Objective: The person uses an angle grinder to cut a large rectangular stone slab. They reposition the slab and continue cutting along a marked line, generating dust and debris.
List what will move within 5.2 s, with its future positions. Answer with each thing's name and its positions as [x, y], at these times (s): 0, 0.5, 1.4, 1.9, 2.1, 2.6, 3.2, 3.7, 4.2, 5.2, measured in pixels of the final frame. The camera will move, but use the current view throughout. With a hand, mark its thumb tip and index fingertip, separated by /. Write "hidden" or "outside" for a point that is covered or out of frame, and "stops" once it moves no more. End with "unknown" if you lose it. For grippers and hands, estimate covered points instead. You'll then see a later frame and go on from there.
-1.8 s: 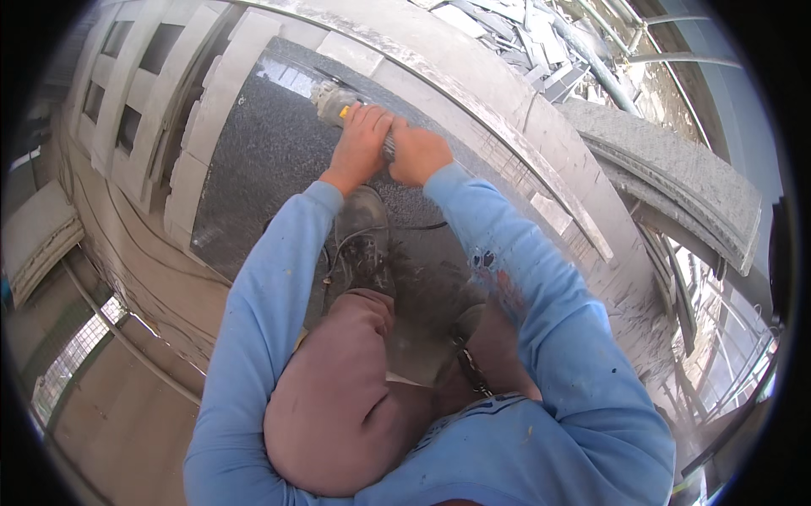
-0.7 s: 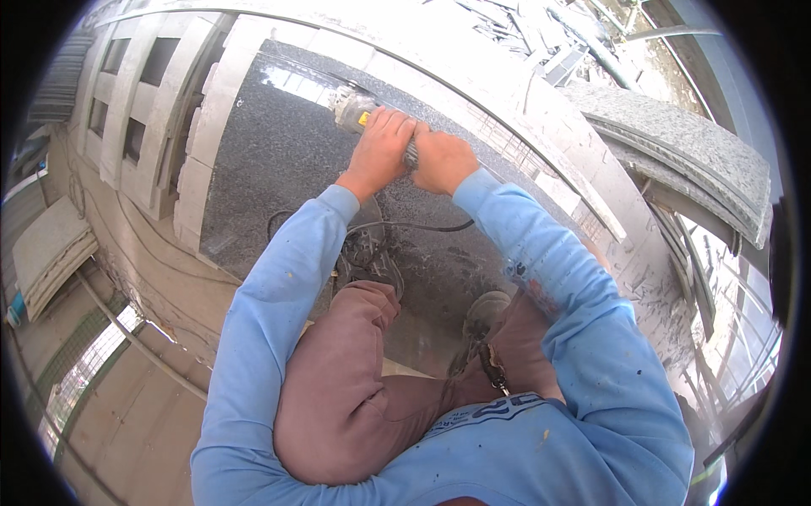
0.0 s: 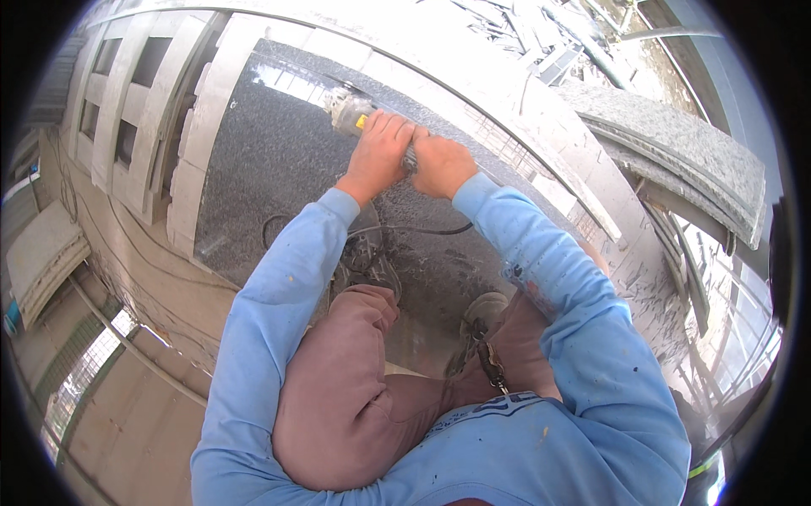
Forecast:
grey angle grinder with yellow label: [364, 119] [359, 118] [352, 112] [347, 109] [352, 110] [369, 121] [367, 121] [363, 117] [359, 114] [375, 126]
left hand: [400, 156]/[415, 128] [395, 154]/[409, 125] [388, 142]/[399, 119] [383, 137]/[394, 115] [389, 139]/[401, 117] [404, 156]/[418, 132] [403, 153]/[417, 132] [398, 150]/[413, 124] [394, 146]/[407, 122] [408, 163]/[423, 137]
right hand: [424, 173]/[426, 146] [419, 169]/[420, 143] [410, 160]/[411, 135] [405, 155]/[407, 130] [411, 158]/[412, 132] [428, 175]/[430, 147] [427, 173]/[429, 146] [422, 167]/[423, 142] [417, 162]/[418, 139] [434, 181]/[435, 152]

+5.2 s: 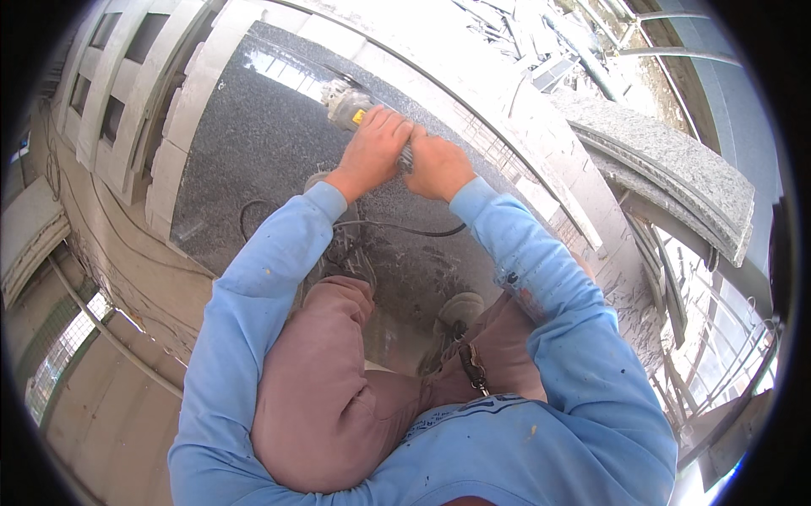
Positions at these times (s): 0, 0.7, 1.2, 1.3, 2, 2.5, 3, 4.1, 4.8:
grey angle grinder with yellow label: [362, 115] [357, 110] [350, 103] [350, 102] [359, 109] [371, 117] [361, 112] [351, 105] [370, 119]
left hand: [393, 154]/[410, 129] [389, 145]/[407, 121] [383, 137]/[399, 111] [382, 137]/[398, 110] [393, 145]/[410, 118] [404, 155]/[422, 129] [397, 145]/[412, 124] [385, 137]/[399, 115] [401, 158]/[419, 131]
right hand: [417, 174]/[421, 145] [410, 165]/[415, 135] [403, 156]/[407, 128] [401, 155]/[405, 127] [415, 165]/[418, 135] [424, 175]/[430, 145] [414, 168]/[419, 137] [404, 160]/[409, 131] [423, 178]/[427, 150]

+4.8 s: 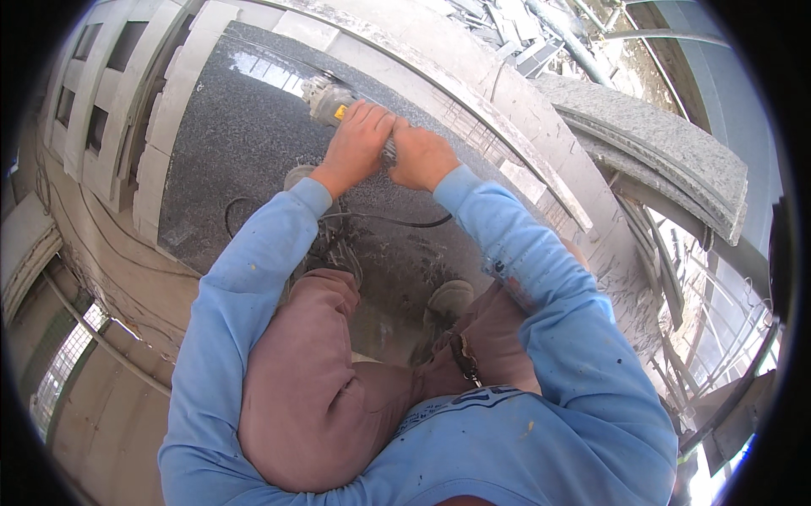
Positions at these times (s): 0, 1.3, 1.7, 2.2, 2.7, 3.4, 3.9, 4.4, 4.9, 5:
grey angle grinder with yellow label: [345, 110] [329, 99] [333, 102] [351, 113] [350, 114] [342, 106] [334, 102] [343, 107] [359, 117] [360, 118]
left hand: [379, 148]/[395, 119] [364, 130]/[377, 108] [368, 131]/[382, 110] [387, 142]/[400, 124] [385, 147]/[400, 124] [377, 137]/[392, 118] [370, 133]/[384, 111] [378, 139]/[394, 116] [393, 151]/[411, 128] [395, 153]/[412, 130]
right hand: [402, 167]/[404, 139] [385, 151]/[389, 123] [390, 155]/[394, 127] [404, 170]/[410, 138] [405, 168]/[411, 140] [397, 162]/[402, 130] [390, 154]/[394, 124] [398, 163]/[403, 131] [410, 176]/[418, 141] [412, 176]/[419, 142]

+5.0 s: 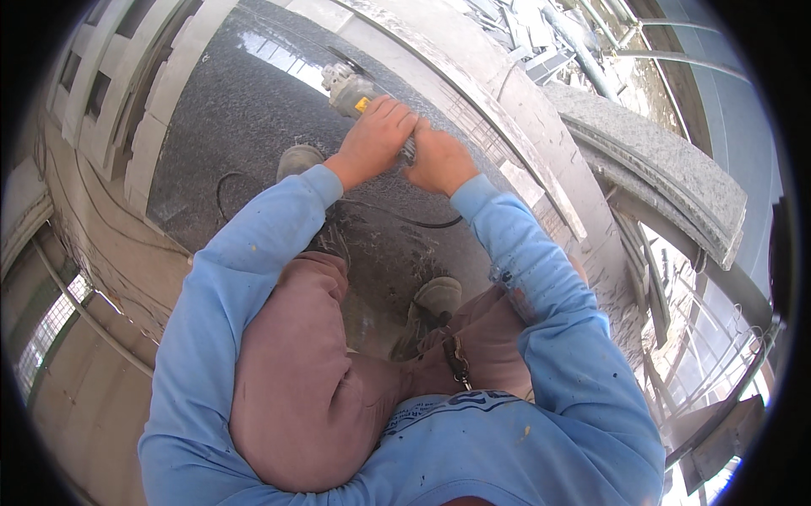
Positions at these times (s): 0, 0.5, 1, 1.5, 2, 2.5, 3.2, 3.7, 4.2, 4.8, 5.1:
grey angle grinder with yellow label: [365, 102] [358, 97] [351, 90] [348, 88] [367, 103] [372, 107] [363, 98] [356, 94] [358, 93] [375, 108] [376, 109]
left hand: [396, 141]/[416, 119] [389, 134]/[409, 112] [383, 125]/[400, 105] [379, 122]/[395, 100] [399, 138]/[416, 120] [404, 144]/[421, 126] [394, 134]/[410, 116] [389, 128]/[404, 109] [389, 128]/[404, 109] [405, 144]/[422, 128] [407, 147]/[423, 130]
right hand: [411, 167]/[422, 133] [409, 159]/[415, 128] [397, 150]/[407, 118] [395, 147]/[404, 117] [414, 165]/[423, 136] [418, 171]/[427, 140] [410, 162]/[420, 132] [403, 154]/[413, 125] [403, 154]/[412, 123] [421, 172]/[431, 143] [422, 175]/[432, 144]

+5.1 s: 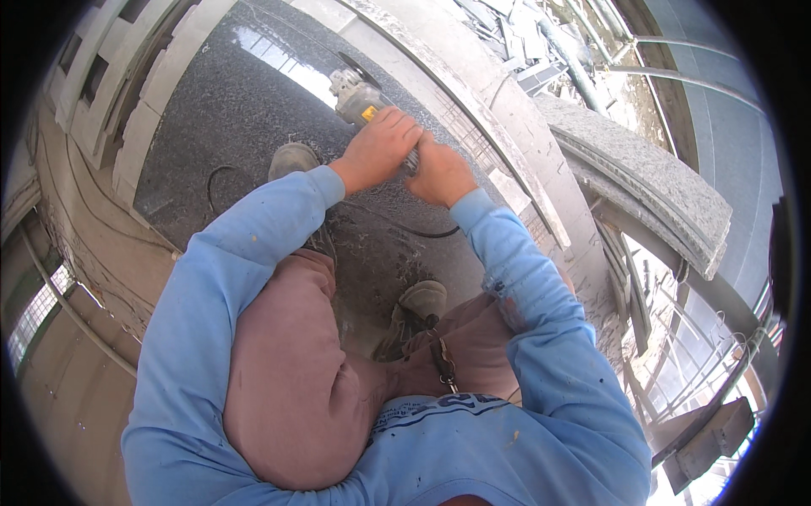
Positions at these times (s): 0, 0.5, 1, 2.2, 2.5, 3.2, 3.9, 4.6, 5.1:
grey angle grinder with yellow label: [371, 111] [365, 105] [358, 100] [376, 114] [375, 113] [360, 100] [369, 108] [374, 114] [364, 104]
left hand: [399, 150]/[417, 134] [393, 143]/[410, 127] [385, 136]/[402, 119] [405, 151]/[422, 136] [404, 151]/[420, 136] [390, 136]/[404, 120] [400, 143]/[416, 128] [403, 149]/[419, 135] [394, 140]/[408, 124]
right hand: [412, 179]/[424, 149] [407, 171]/[418, 141] [400, 163]/[410, 135] [415, 182]/[426, 151] [415, 180]/[426, 150] [403, 164]/[412, 133] [410, 172]/[421, 141] [416, 177]/[426, 148] unknown

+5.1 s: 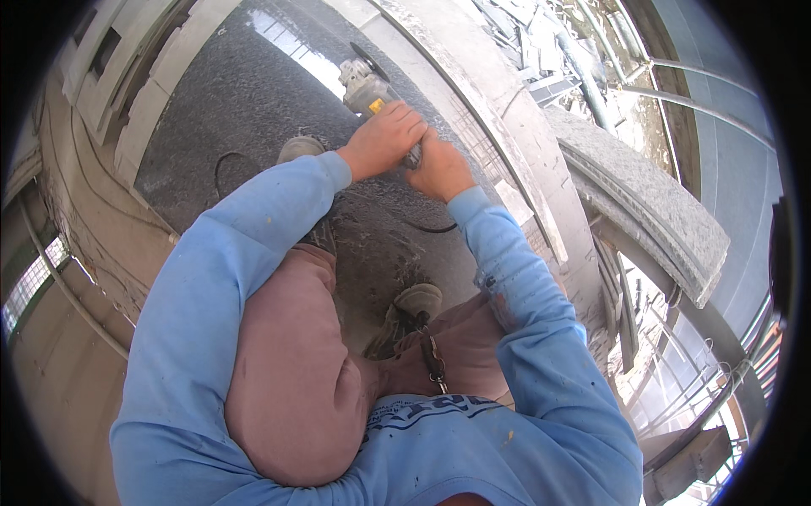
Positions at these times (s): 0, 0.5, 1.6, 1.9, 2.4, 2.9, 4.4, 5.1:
grey angle grinder with yellow label: [379, 104] [381, 104] [390, 119] [384, 110] [382, 107] [400, 126] [381, 107] [399, 128]
left hand: [406, 142]/[421, 129] [410, 139]/[424, 129] [418, 157]/[434, 145] [410, 148]/[427, 135] [411, 143]/[426, 131] [429, 165]/[443, 153] [406, 146]/[426, 130] [421, 167]/[444, 152]

